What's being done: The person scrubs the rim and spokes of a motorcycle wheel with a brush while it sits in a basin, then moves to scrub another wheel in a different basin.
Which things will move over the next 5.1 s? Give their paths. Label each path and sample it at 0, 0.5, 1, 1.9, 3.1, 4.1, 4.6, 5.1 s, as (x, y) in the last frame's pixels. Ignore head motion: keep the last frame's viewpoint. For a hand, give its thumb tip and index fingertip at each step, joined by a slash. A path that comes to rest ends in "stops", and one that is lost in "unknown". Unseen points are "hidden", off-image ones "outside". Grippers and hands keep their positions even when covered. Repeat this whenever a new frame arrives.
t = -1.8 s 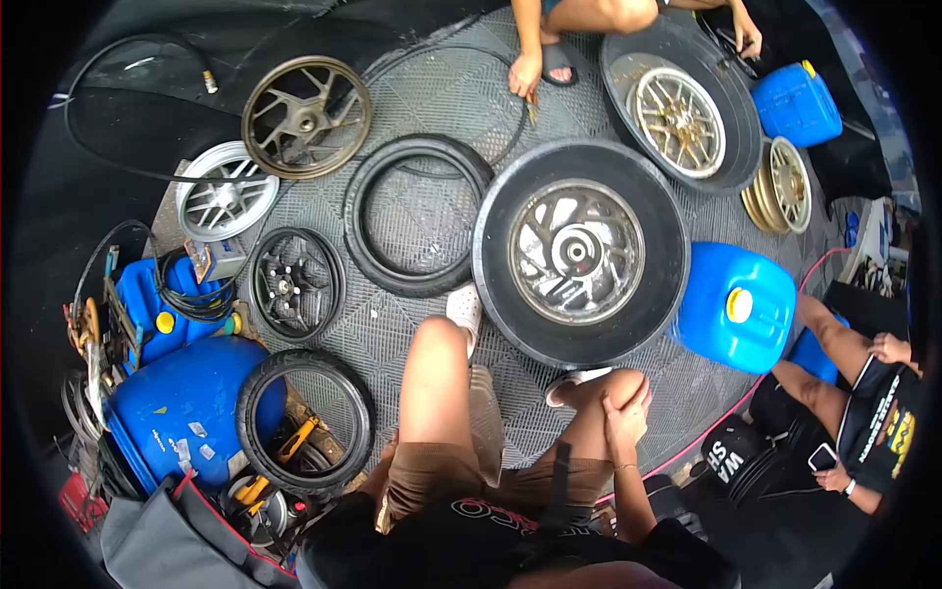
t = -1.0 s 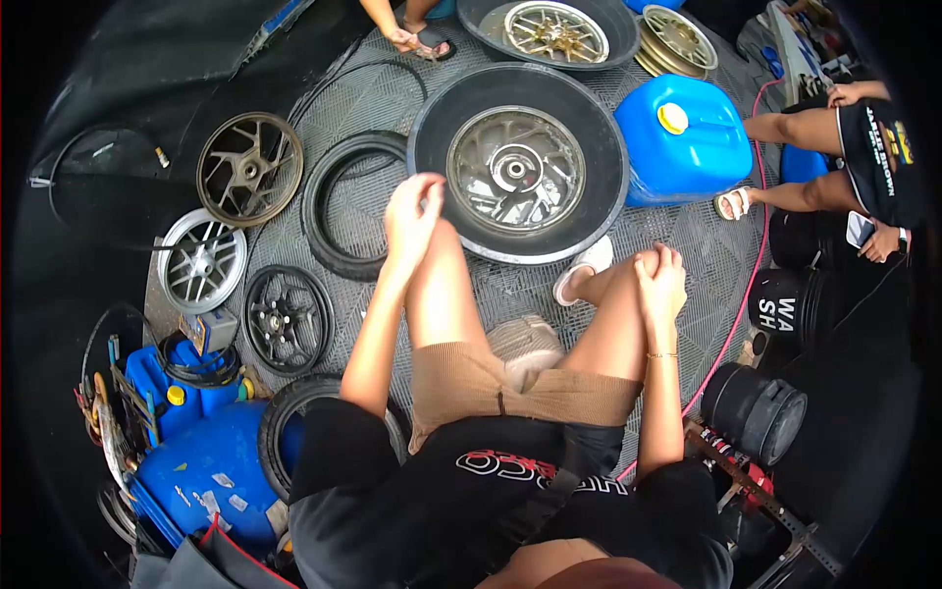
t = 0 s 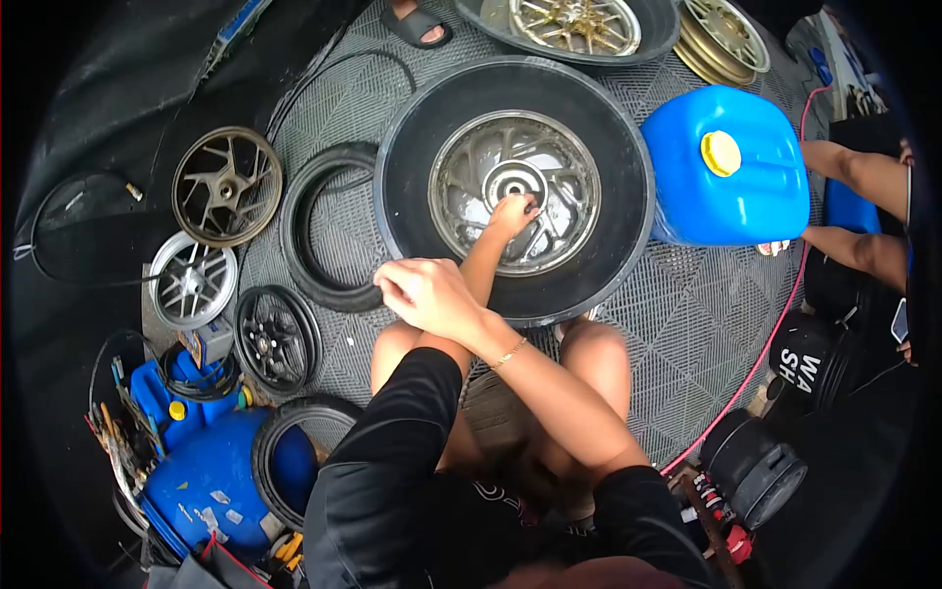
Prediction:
small black detailing brush with red collar: (531, 208) (480, 147) (479, 172) (462, 153) (482, 204) (485, 139) (458, 174) (482, 139)
left hand: (537, 205)/(533, 199) (487, 143)/(485, 138) (482, 170)/(484, 167) (485, 179)/(482, 180) (478, 213)/(475, 208) (483, 165)/(488, 157) (457, 191)/(460, 186) (486, 170)/(486, 164)
right hand: (391, 279)/(390, 277) (411, 268)/(417, 264) (435, 256)/(442, 257) (427, 265)/(433, 263) (426, 261)/(433, 260) (432, 254)/(441, 254) stops

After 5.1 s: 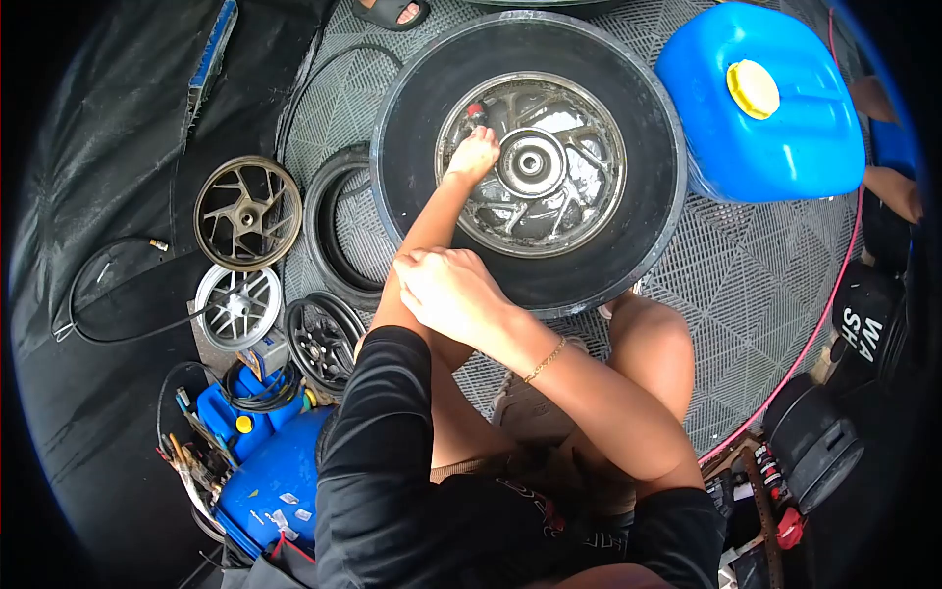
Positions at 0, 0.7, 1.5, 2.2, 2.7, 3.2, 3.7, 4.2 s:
small black detailing brush with red collar: (477, 115) (482, 196) (476, 189) (445, 132) (504, 87) (605, 128) (541, 131) (556, 118)
left hand: (489, 147)/(488, 141) (479, 209)/(475, 203) (480, 202)/(481, 198) (456, 162)/(456, 153) (515, 94)/(509, 85) (611, 139)/(609, 130) (551, 125)/(547, 121) (566, 111)/(562, 108)
right hand: (410, 278)/(416, 271) (417, 274)/(418, 271) (424, 285)/(426, 279) (422, 283)/(422, 276) (440, 262)/(443, 254) (438, 245)/(451, 245) (438, 245)/(452, 245) (459, 237)/(468, 237)

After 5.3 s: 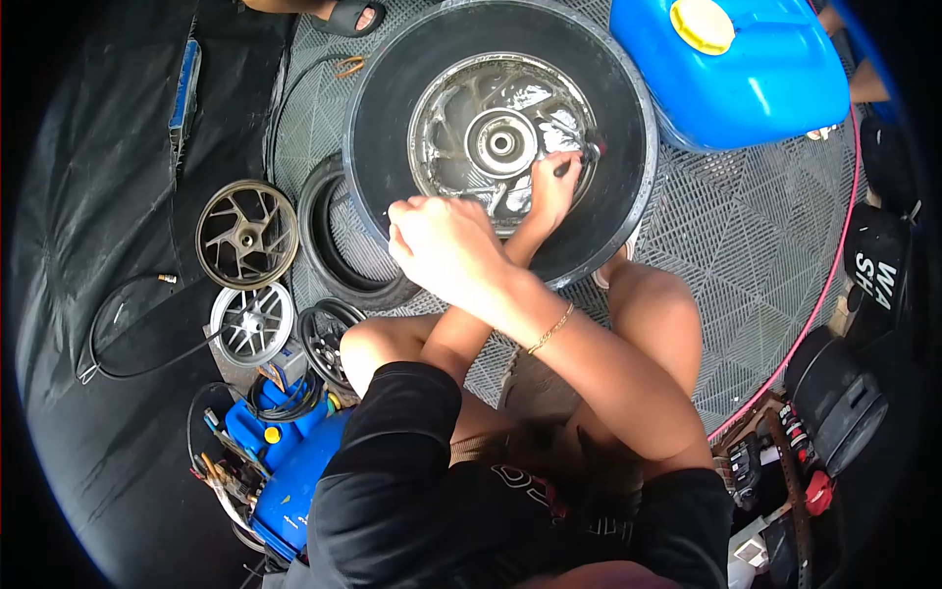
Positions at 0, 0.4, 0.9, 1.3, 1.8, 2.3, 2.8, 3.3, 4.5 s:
small black detailing brush with red collar: (580, 158) (541, 236) (473, 219) (425, 209) (405, 174) (447, 173) (464, 172) (446, 174) (517, 241)
left hand: (576, 156)/(577, 153) (542, 229)/(541, 222) (459, 237)/(459, 232) (430, 205)/(425, 204) (412, 167)/(400, 170) (454, 179)/(447, 175) (472, 172)/(468, 168) (455, 183)/(448, 171) (522, 233)/(519, 224)
right hand: (399, 228)/(411, 228) (400, 227)/(415, 230) (375, 271)/(386, 270) (470, 461)/(482, 446) (655, 481)/(637, 483) (676, 477)/(658, 474) (675, 474)/(656, 467) (665, 472)/(645, 462) (586, 500)/(648, 475)

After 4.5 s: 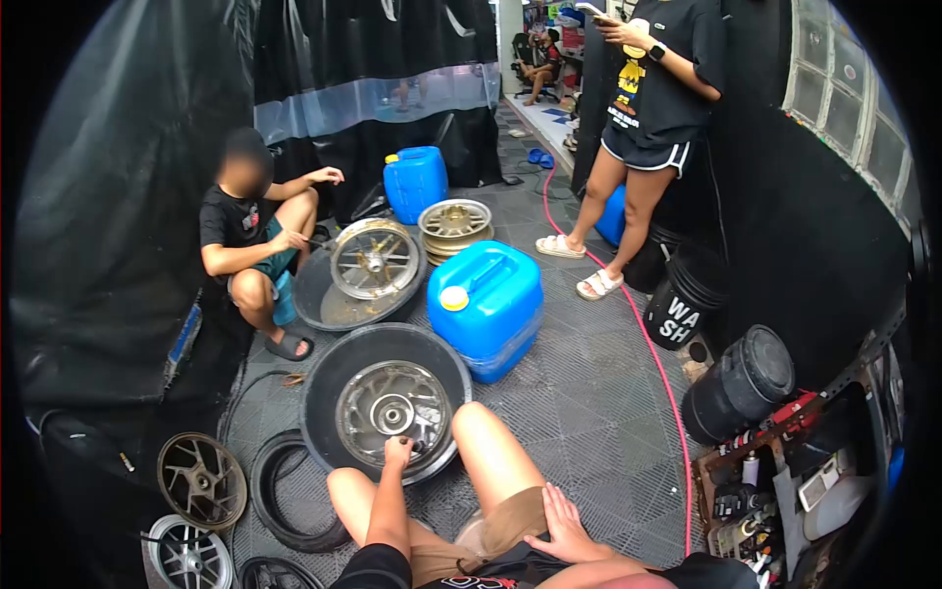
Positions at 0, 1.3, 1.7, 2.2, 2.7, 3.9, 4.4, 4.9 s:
small black detailing brush with red collar: (411, 445) (371, 451) (383, 446) (369, 439) (367, 436) (367, 438) (355, 433) (367, 432)
left hand: (411, 436)/(409, 436) (364, 443)/(363, 444) (386, 444)/(380, 441) (372, 435)/(368, 434) (370, 432)/(368, 431) (370, 433)/(367, 429) (362, 436)/(359, 431) (372, 434)/(369, 429)
right hand: (524, 536)/(548, 487) (529, 531)/(542, 483) (528, 526)/(536, 478) (520, 512)/(533, 470) stops

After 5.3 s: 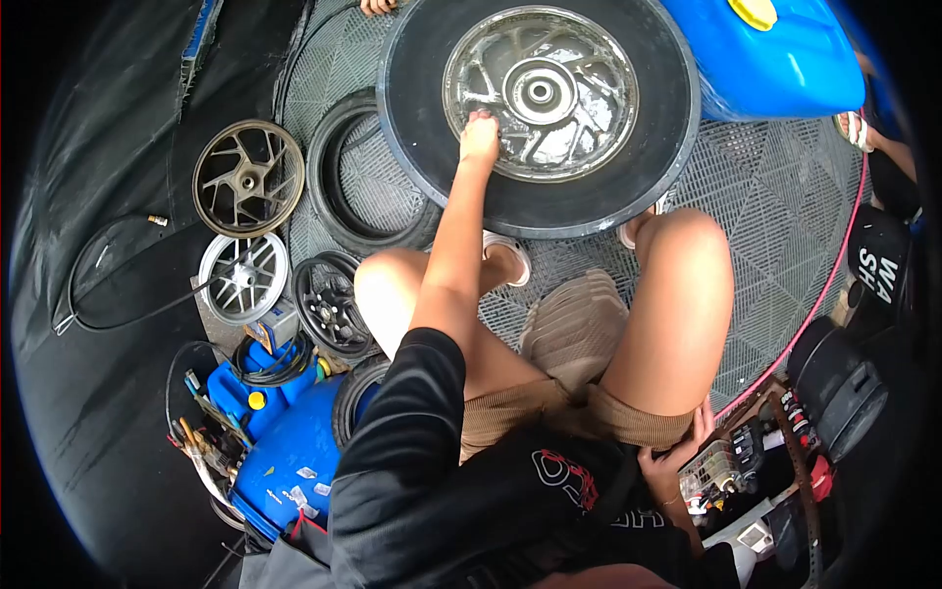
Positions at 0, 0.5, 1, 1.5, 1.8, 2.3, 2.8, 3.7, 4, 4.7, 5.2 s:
small black detailing brush with red collar: (483, 113) (495, 105) (478, 91) (520, 136) (486, 115) (557, 142) (563, 135) (540, 128) (511, 141) (573, 135) (564, 171)
left hand: (492, 128)/(493, 125) (505, 108)/(500, 103) (481, 91)/(473, 87) (525, 123)/(519, 124) (498, 114)/(486, 105) (563, 144)/(553, 134) (570, 138)/(568, 132) (549, 133)/(550, 127) (519, 137)/(518, 134) (571, 129)/(578, 130) (565, 171)/(568, 164)

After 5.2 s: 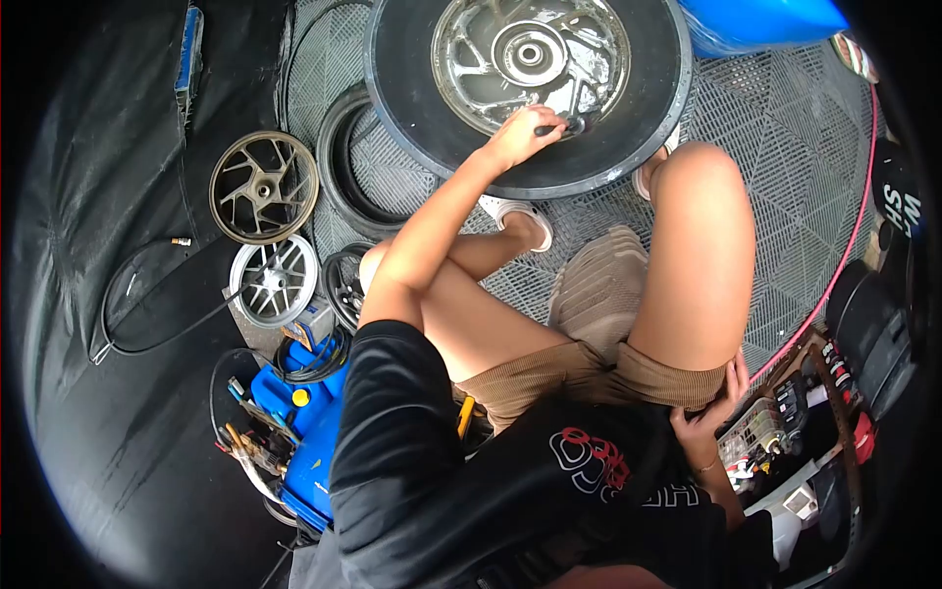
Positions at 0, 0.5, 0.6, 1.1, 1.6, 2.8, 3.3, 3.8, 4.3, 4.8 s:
small black detailing brush with red collar: (561, 127) (455, 140) (443, 129) (439, 113) (468, 138) (522, 126) (551, 96) (543, 107) (578, 100) (617, 61)
left hand: (561, 126)/(564, 119) (456, 148)/(455, 142) (447, 142)/(447, 134) (442, 117)/(440, 110) (469, 135)/(473, 127) (525, 121)/(528, 114) (551, 107)/(554, 100) (547, 107)/(550, 100) (576, 104)/(583, 93) (613, 80)/(617, 71)

